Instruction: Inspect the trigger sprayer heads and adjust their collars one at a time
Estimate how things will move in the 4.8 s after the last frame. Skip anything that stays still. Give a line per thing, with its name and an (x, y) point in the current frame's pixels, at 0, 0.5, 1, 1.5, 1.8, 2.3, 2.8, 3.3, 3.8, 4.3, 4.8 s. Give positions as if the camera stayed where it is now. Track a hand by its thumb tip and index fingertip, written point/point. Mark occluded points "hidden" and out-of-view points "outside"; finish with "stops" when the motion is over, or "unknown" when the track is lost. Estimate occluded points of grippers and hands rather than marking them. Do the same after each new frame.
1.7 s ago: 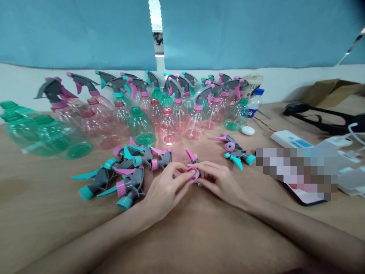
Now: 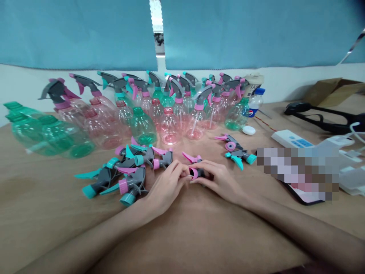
small white gasket: hidden hidden (189, 174) (184, 168) (190, 174) (193, 180) (194, 177) (196, 175) (196, 175) (197, 174) hidden
left hand: (186, 175)/(186, 183) (192, 177)/(190, 181) (190, 174)/(188, 177) (180, 168)/(185, 170) (185, 172)/(186, 170) (188, 177)/(189, 180) (193, 186)/(196, 183) (194, 188)/(198, 181) (195, 184)/(199, 181) (192, 185)/(198, 181) (195, 187)/(197, 181)
right hand: (194, 181)/(188, 169) (195, 179)/(189, 168) (195, 179)/(189, 167) (198, 174)/(193, 163) (197, 177)/(192, 165) (194, 188)/(188, 175) (197, 184)/(190, 170) stops

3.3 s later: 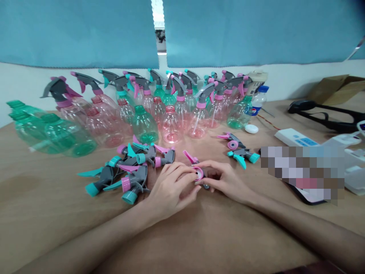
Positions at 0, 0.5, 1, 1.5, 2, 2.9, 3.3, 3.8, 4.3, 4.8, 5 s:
grey trigger sprayer head with pink collar: (199, 173) (200, 173) (200, 173) (201, 173) (202, 173) (200, 171) (166, 139) (154, 158) stops
grey trigger sprayer head with teal collar: (244, 155) (244, 155) (244, 155) (244, 155) (244, 155) (244, 155) (244, 155) (244, 155) (235, 160) (225, 165) (212, 167)
small white gasket: (198, 174) (199, 174) (199, 173) hidden hidden (196, 175) (154, 142) hidden hidden hidden hidden
left hand: (196, 186)/(200, 179) (197, 183)/(201, 180) (194, 184)/(200, 180) (197, 186)/(199, 179) (199, 189)/(202, 182) (195, 184)/(193, 178) (199, 197)/(192, 203) (196, 193)/(192, 196) (193, 183)/(191, 187) stops
right hand: (199, 182)/(192, 167) (199, 182)/(193, 168) (199, 181)/(193, 166) (199, 181)/(194, 167) (199, 182)/(194, 171) (198, 182)/(193, 169) (153, 154)/(154, 142) (165, 172)/(162, 160) unknown

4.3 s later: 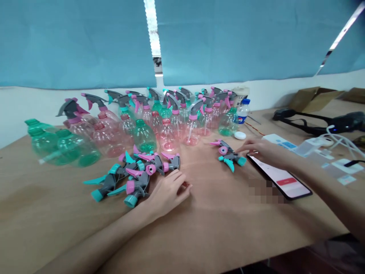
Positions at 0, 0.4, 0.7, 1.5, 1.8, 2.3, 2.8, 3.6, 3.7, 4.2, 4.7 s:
grey trigger sprayer head with pink collar: (223, 148) (223, 148) (223, 148) (208, 150) (193, 186) (194, 173) (195, 176) stops
grey trigger sprayer head with teal collar: (223, 164) (215, 168) (203, 170) (204, 160) stops
small white gasket: hidden hidden hidden (206, 151) (201, 160) (193, 175) (194, 179) (194, 180) (194, 180) (193, 182) (192, 183)
left hand: (188, 186)/(186, 189) (188, 185)/(187, 189) (188, 185)/(187, 187) (187, 182)/(186, 184) (173, 172)/(175, 169) (185, 181)/(187, 176) (187, 186)/(194, 177) (189, 182)/(194, 180) (189, 182)/(193, 180) (190, 183)/(192, 183) unknown

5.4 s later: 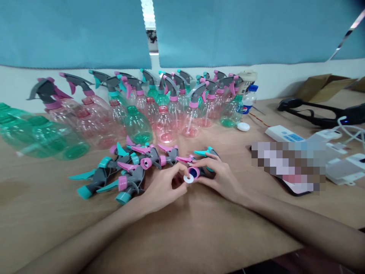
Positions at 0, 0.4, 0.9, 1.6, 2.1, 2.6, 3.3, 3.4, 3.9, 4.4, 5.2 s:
grey trigger sprayer head with pink collar: (196, 171) (196, 171) (194, 172) (195, 174) (193, 179) (195, 179) (195, 178) (196, 178) (196, 177) (196, 177) (193, 179)
small white gasket: (189, 179) (189, 177) (183, 172) (190, 176) (193, 180) (196, 180) (196, 180) (196, 180) (197, 179) (197, 179) (193, 180)
left hand: (186, 183)/(188, 182) (191, 182)/(188, 180) (181, 171)/(184, 174) (181, 173)/(189, 171) (187, 178)/(187, 179) (196, 192)/(200, 183) (194, 191)/(197, 188) stops
right hand: (194, 179)/(193, 170) (194, 179)/(193, 170) (195, 180)/(194, 171) (195, 183)/(193, 172) (193, 188)/(190, 174) stops

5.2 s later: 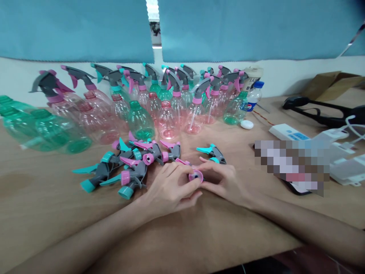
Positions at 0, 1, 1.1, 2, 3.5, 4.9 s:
grey trigger sprayer head with pink collar: (196, 175) (197, 172) (198, 167) (145, 163) (177, 150) (177, 150)
grey trigger sprayer head with teal collar: (214, 154) (214, 154) (214, 154) (214, 154) (201, 153) (196, 172)
grey trigger sprayer head with pink collar: (173, 152) (173, 152) (173, 152) hidden (172, 161) (159, 164)
small white gasket: (196, 176) (197, 174) (198, 167) (146, 167) hidden hidden
left hand: (197, 189)/(201, 183) (193, 181)/(196, 176) (191, 182)/(194, 179) (195, 196)/(195, 192) (185, 173)/(185, 162) (190, 177)/(193, 174)
right hand: (198, 183)/(195, 173) (199, 180)/(197, 169) (199, 176)/(198, 165) (137, 186)/(131, 164) (199, 161)/(196, 155) (196, 183)/(194, 172)

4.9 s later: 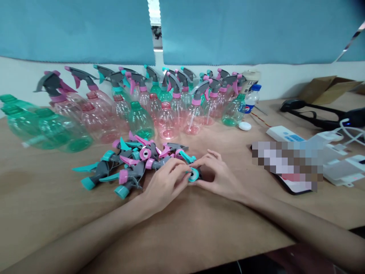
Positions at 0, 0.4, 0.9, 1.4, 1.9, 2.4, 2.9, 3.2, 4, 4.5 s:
small white gasket: (193, 175) (196, 169) (196, 169) (196, 171) (194, 174) (191, 179) (194, 177) (191, 176) (186, 169) (193, 174)
left hand: (188, 176)/(191, 173) (189, 177)/(197, 169) (189, 178)/(197, 168) (190, 176)/(195, 172) (189, 177)/(195, 174) (188, 178)/(189, 180) (189, 179)/(191, 179) (192, 181)/(190, 179) (183, 171)/(186, 171) (189, 174)/(188, 172)
right hand: (193, 182)/(192, 171) (196, 175)/(193, 165) (197, 175)/(191, 163) (196, 177)/(190, 166) (195, 178)/(190, 169) (195, 179)/(190, 172) (196, 178)/(190, 166) (197, 178)/(190, 166) (197, 177)/(192, 165) (195, 181)/(190, 168)

